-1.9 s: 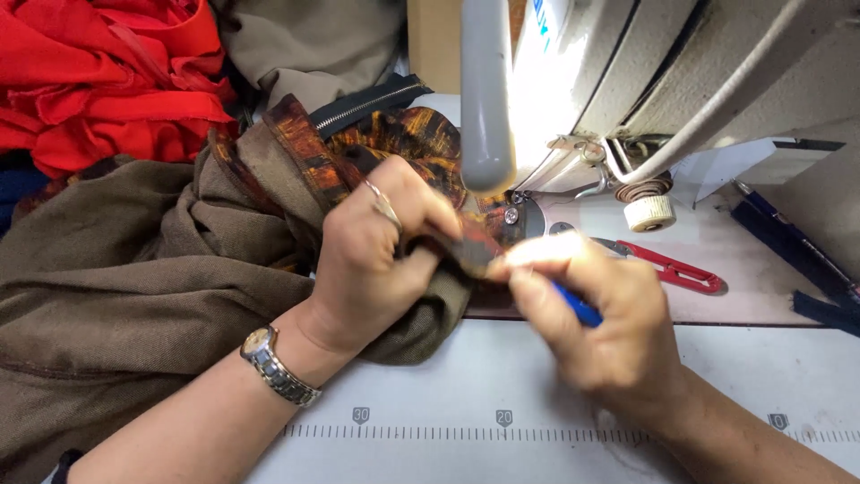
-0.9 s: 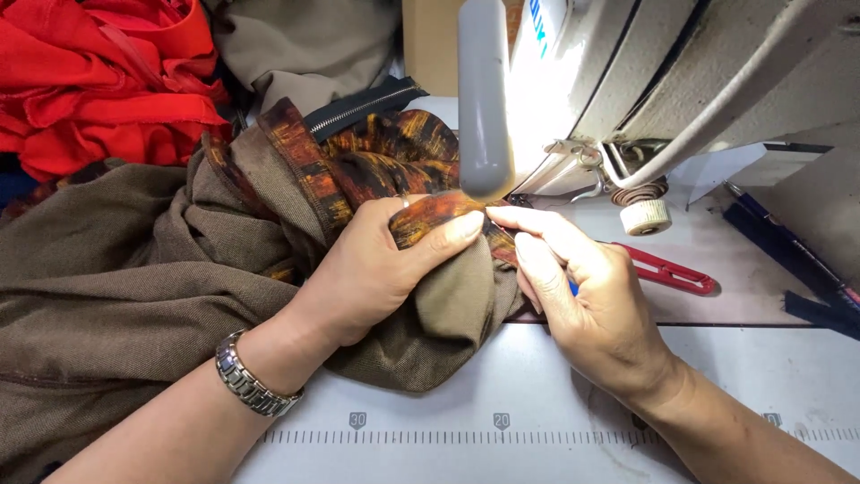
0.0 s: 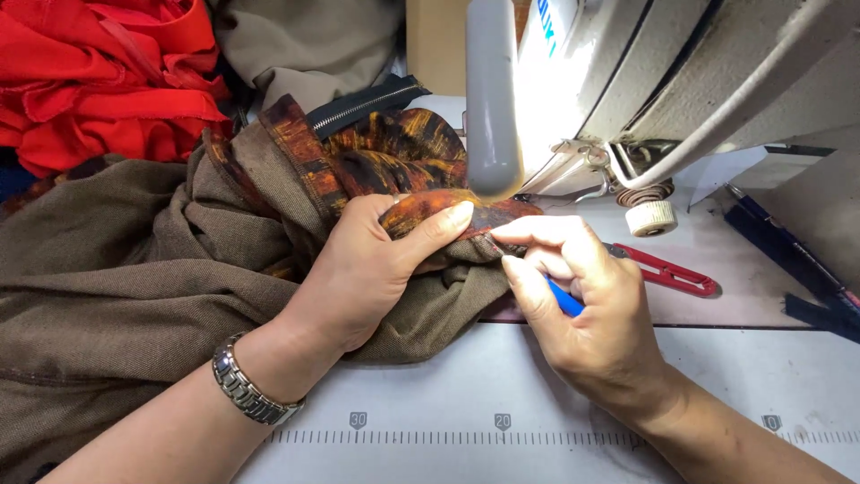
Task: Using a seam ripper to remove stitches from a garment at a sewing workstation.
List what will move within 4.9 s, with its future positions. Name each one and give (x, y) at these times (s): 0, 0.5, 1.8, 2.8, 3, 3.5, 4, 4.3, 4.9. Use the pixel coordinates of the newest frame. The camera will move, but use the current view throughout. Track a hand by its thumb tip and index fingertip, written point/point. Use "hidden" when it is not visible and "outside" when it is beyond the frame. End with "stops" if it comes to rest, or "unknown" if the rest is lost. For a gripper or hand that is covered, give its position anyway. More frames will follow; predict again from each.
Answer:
blue seam ripper: (558, 294) (555, 292) (557, 289) (567, 268) (544, 278) (533, 280) (559, 244) (540, 276) (570, 289)
left hand: (470, 212)/(495, 212) (471, 212)/(495, 220) (467, 210)/(489, 221) (472, 212)/(493, 219) (477, 214)/(487, 232) (489, 263)/(506, 239) (483, 288)/(470, 285) (484, 262)/(513, 252) (478, 241)/(496, 217)
right hand: (511, 266)/(505, 235) (506, 262)/(498, 241) (515, 259)/(501, 243) (520, 250)/(522, 228) (500, 262)/(502, 247) (506, 263)/(499, 249) (553, 241)/(529, 232) (500, 271)/(499, 252) (521, 262)/(496, 228)

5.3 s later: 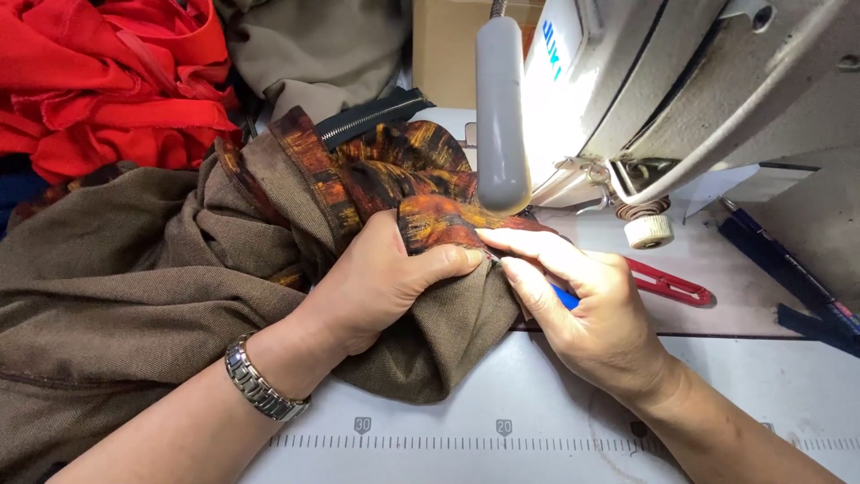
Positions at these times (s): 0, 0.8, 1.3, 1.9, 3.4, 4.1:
left hand: (480, 254)/(495, 232) (480, 263)/(493, 241) (469, 227)/(487, 236) (486, 259)/(486, 244) (474, 256)/(501, 245) (490, 245)/(503, 239)
right hand: (511, 266)/(484, 234) (510, 265)/(476, 247) (510, 262)/(478, 241) (510, 261)/(484, 243) (520, 275)/(499, 261) (508, 266)/(502, 268)

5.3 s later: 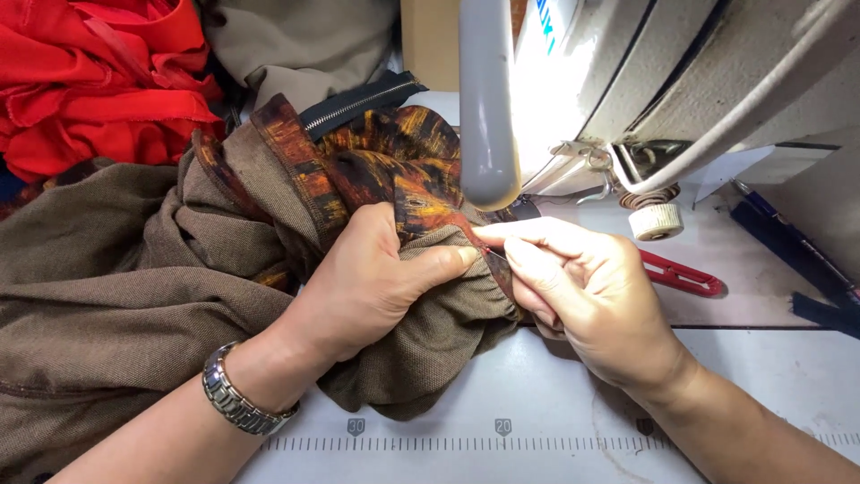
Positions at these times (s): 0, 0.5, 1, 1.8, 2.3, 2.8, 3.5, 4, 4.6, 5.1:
left hand: (476, 250)/(495, 249) (471, 244)/(474, 259) (475, 246)/(489, 250) (481, 254)/(491, 258) (480, 240)/(489, 236) (480, 239)/(493, 226) (482, 230)/(502, 213) (484, 232)/(504, 220) (480, 230)/(499, 215) (478, 229)/(495, 225)
right hand: (513, 252)/(475, 233) (506, 256)/(468, 231) (504, 254)/(472, 237) (500, 259)/(475, 244) (511, 254)/(482, 228) (534, 233)/(499, 223) (513, 254)/(496, 223) (514, 253)/(495, 228) (516, 256)/(491, 222) (517, 248)/(485, 224)

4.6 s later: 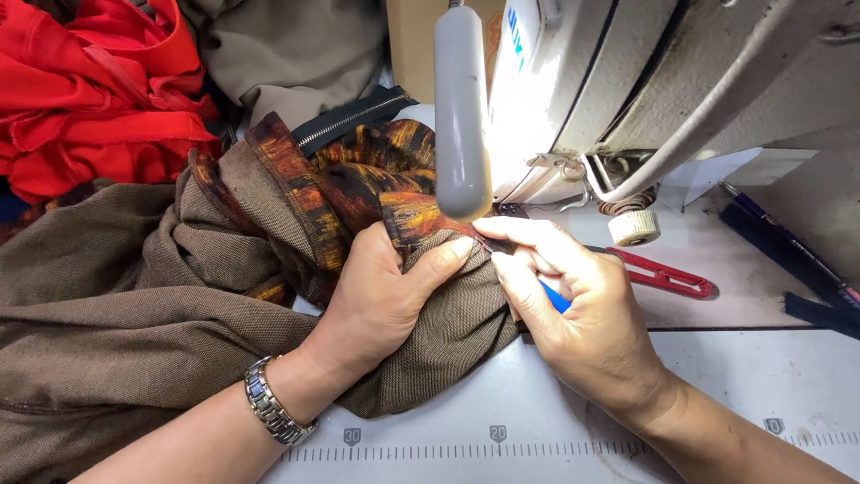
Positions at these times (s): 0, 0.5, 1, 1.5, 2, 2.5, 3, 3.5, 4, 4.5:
left hand: (468, 239)/(487, 224) (466, 238)/(483, 234) (468, 242)/(490, 232) (466, 243)/(488, 232) (466, 250)/(483, 243) (468, 250)/(486, 242) (461, 236)/(476, 248) (459, 238)/(470, 250) (461, 244)/(481, 238) (459, 246)/(475, 238)
right hand: (504, 264)/(480, 232) (505, 256)/(473, 234) (495, 264)/(470, 239) (496, 270)/(469, 237) (495, 268)/(471, 243) (491, 267)/(473, 242) (490, 268)/(468, 237) (499, 260)/(473, 243) (494, 260)/(464, 243) (495, 264)/(474, 249)

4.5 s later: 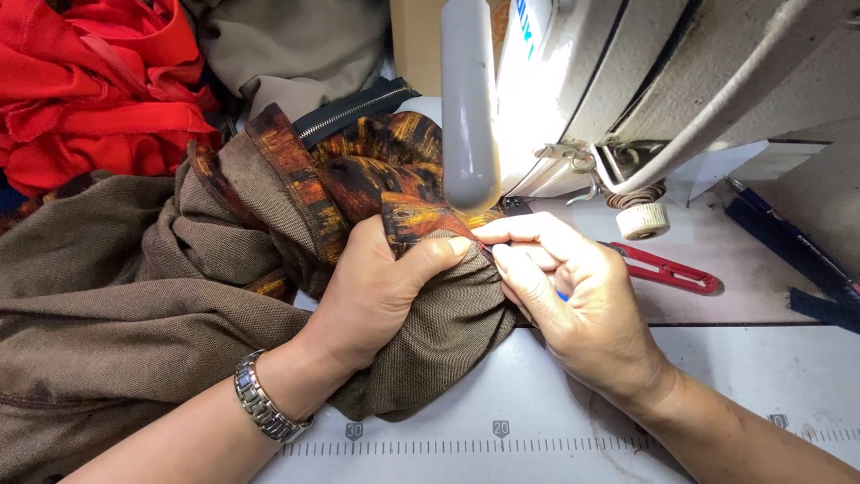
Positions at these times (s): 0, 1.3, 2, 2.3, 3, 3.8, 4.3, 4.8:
blue seam ripper: (560, 296) (569, 299) (568, 295) (560, 276) (552, 255) (546, 259) (543, 263) (550, 268)
left hand: (463, 240)/(479, 233) (459, 253)/(485, 245) (463, 252)/(476, 251) (467, 243)/(478, 240) (486, 277)/(501, 233) (452, 252)/(445, 193) (415, 260)/(429, 247) (428, 216)/(422, 193)
right hand: (499, 258)/(478, 243) (504, 270)/(484, 254) (507, 274)/(490, 246) (508, 250)/(490, 221) (506, 242)/(520, 244) (498, 254)/(508, 249) (492, 257)/(495, 247) (511, 246)/(482, 225)

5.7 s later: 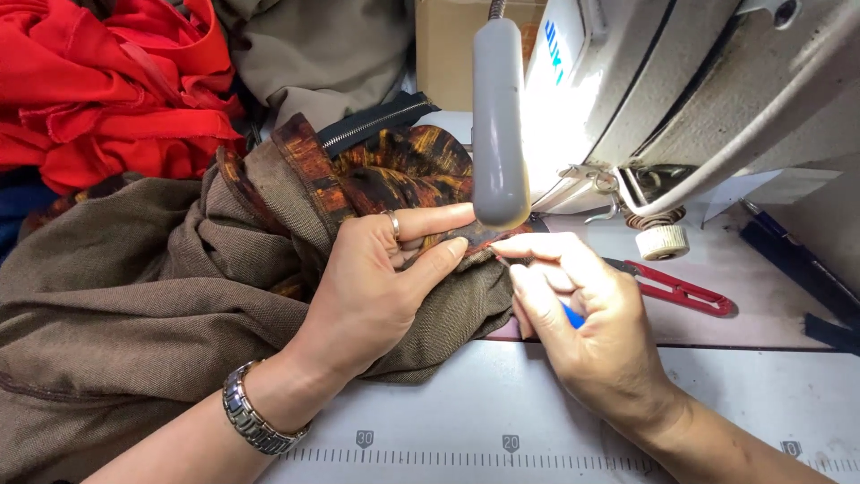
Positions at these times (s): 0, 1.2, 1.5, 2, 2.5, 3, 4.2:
blue seam ripper: (568, 313) (556, 311) (554, 308) stops
left hand: (468, 244)/(481, 211) (470, 245)/(483, 221) (475, 253)/(485, 228) stops
right hand: (519, 277)/(497, 251) (507, 275)/(492, 258) (507, 279)/(491, 259) (500, 278)/(493, 267) stops

